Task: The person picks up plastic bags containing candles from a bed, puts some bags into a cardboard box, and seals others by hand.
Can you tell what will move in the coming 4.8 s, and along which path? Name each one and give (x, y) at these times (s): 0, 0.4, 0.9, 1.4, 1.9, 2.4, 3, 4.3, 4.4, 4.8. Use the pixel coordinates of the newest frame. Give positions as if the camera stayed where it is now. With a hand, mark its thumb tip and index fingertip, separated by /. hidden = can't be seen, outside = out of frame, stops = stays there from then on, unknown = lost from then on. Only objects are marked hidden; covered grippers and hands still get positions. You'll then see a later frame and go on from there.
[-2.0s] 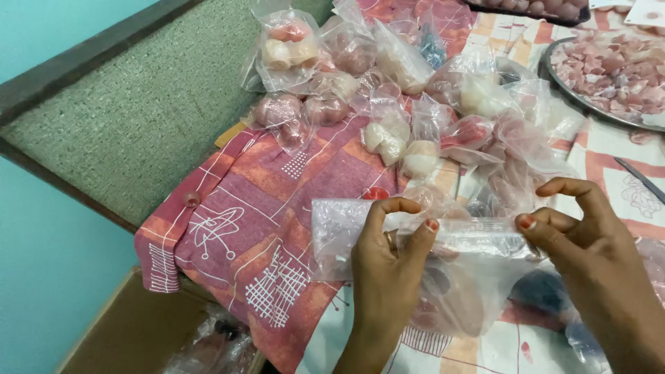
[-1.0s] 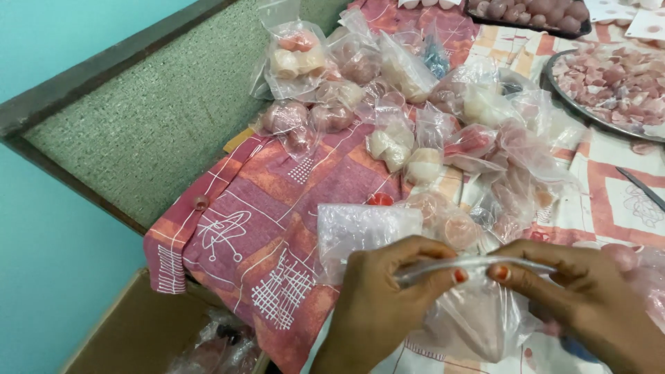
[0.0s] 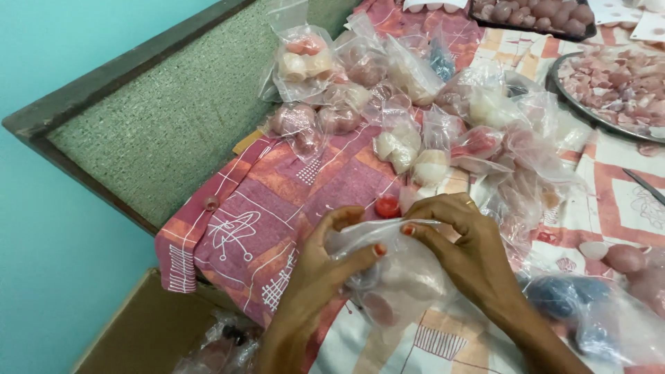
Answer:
zip bag of pale pink and white cup candles: (395, 272) (390, 275) (351, 283) (260, 298) (241, 308) (257, 311) (228, 314) outside outside outside
zip bag of peach candles: (443, 207) (443, 207) (387, 235) (359, 245) (390, 216) (404, 273) (404, 261) outside outside hidden
left hand: (378, 249)/(367, 219) (366, 249)/(371, 240) (317, 254)/(326, 242) (206, 280)/(216, 271) (186, 292)/(197, 278) (205, 286)/(219, 275) (168, 303)/(185, 287) outside outside outside
right hand: (409, 233)/(408, 223) (459, 205)/(449, 180) (420, 285)/(376, 213) (370, 295)/(353, 208) (412, 209)/(402, 196) (432, 204)/(428, 207) (434, 249)/(440, 252) (224, 354)/(211, 360) (216, 354)/(210, 358) outside/(138, 373)

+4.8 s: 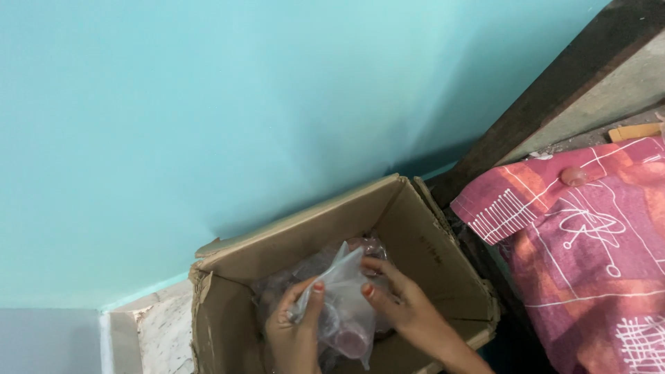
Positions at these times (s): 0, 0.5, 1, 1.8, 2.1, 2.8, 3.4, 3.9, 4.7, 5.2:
zip bag of pale pink and white cup candles: (341, 306) (357, 284) (356, 276) (358, 274) (358, 281) (374, 291) (370, 285) (374, 320) hidden hidden
zip bag of light pink candles: hidden (322, 298) (309, 293) (304, 279) (303, 286) (305, 291) (309, 288) (311, 299) (311, 299) hidden
left hand: (320, 286)/(321, 282) (343, 300)/(331, 267) (295, 291)/(317, 274) (283, 270)/(305, 260) (284, 273)/(305, 262) (280, 284)/(304, 272) (286, 276)/(304, 271) (282, 293)/(269, 294) (606, 210)/(550, 144) outside
right hand: (364, 290)/(358, 267) (366, 282)/(367, 253) (375, 267)/(366, 256) (383, 269)/(367, 259) (385, 272)/(373, 261) (397, 266)/(387, 265) (393, 262)/(385, 263) (407, 276)/(407, 268) outside unknown

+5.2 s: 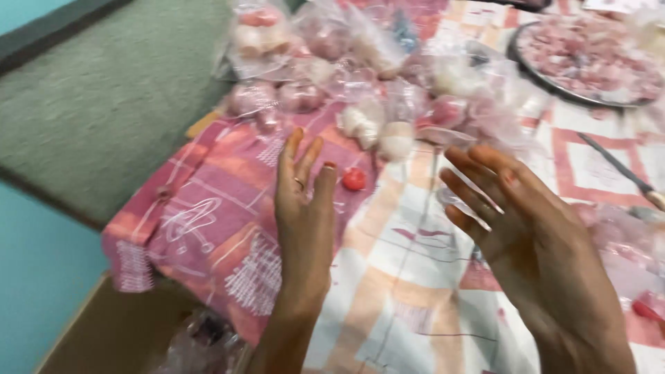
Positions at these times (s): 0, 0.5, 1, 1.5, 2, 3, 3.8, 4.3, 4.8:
zip bag of blue candles: hidden (600, 285) (567, 265) (518, 272) (500, 242) (431, 211) (437, 222) (407, 219) (302, 243)
zip bag of grey and mauve candles: hidden (478, 199) (478, 199) (478, 199) (478, 199) (497, 213) (536, 212) (457, 201) (359, 210)
left hand: (331, 164)/(300, 127) (611, 334)/(599, 222) (538, 228)/(553, 213) (479, 250)/(510, 248) (466, 219)/(472, 209) (408, 192)/(390, 180) (411, 193)/(436, 204) (383, 174)/(409, 182) (265, 194)/(305, 196)
right hand: (514, 173)/(472, 150) outside (608, 275)/(616, 239) (566, 276)/(557, 272) (574, 227)/(554, 206) (511, 247)/(509, 203) (573, 178)/(542, 182) (494, 154)/(476, 168) (376, 151)/(362, 165)

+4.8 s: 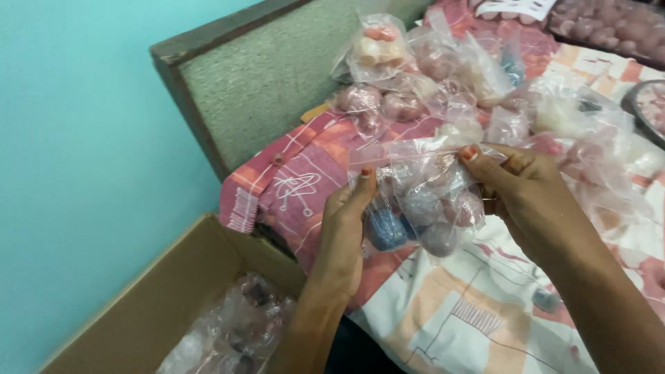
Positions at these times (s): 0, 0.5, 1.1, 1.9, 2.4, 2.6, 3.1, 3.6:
zip bag of blue candles: (387, 220) (178, 282) outside outside outside hidden hidden hidden
zip bag of grey and mauve candles: (439, 206) (224, 237) (153, 326) (224, 371) hidden hidden hidden hidden
left hand: (365, 171)/(396, 181) (113, 250)/(168, 234) (51, 365)/(104, 342) outside (237, 366)/(226, 355) (230, 342)/(214, 318) (347, 260)/(333, 219) (559, 199)/(532, 138)
right hand: (471, 154)/(452, 166) (208, 187)/(208, 206) (137, 284)/(138, 300) (235, 367)/(235, 353) (218, 336)/(215, 324) (216, 327)/(210, 308) (585, 308)/(557, 275) outside

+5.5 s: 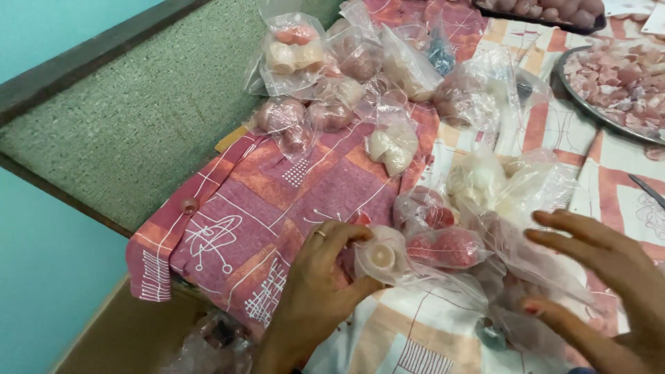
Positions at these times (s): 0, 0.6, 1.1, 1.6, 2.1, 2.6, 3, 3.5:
small zip bag of cream candles: (384, 257) (380, 281) (395, 321) (394, 333) (387, 329) (390, 329) (387, 329) (385, 332)
left hand: (386, 282)/(364, 239) (351, 284)/(350, 273) (377, 297)/(359, 291) (402, 312)/(390, 295) (386, 305)/(378, 290) (385, 308)/(374, 286) (386, 307)/(374, 282) (393, 313)/(371, 275)
right hand: (574, 318)/(581, 243) (444, 300)/(438, 283) (451, 312)/(453, 287) (416, 326)/(412, 265) (424, 322)/(425, 304) (436, 323)/(439, 297) (433, 318)/(438, 304) (428, 317)/(437, 306)

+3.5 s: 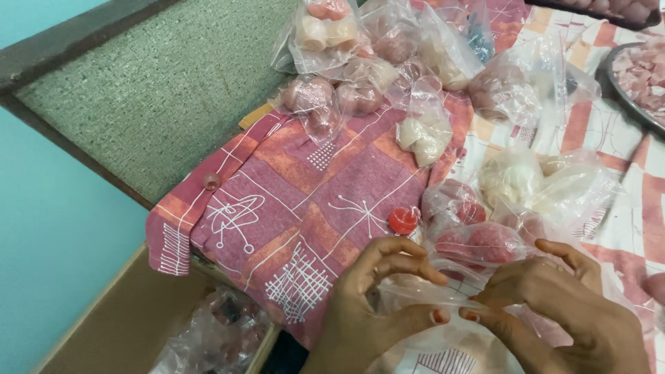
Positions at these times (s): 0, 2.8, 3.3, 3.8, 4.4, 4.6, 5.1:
zip bag of pink candles: (530, 229) (406, 292) (394, 296) (358, 308) (182, 313) (172, 335) outside
zip bag of dusky mauve candles: hidden hidden hidden (495, 313) (179, 361) (177, 358) (179, 302)
left hand: (444, 312)/(420, 269) (339, 230)/(354, 235) (332, 233)/(362, 237) (302, 252)/(328, 261) (178, 328)/(205, 312) (132, 351)/(170, 334) outside/(122, 367)

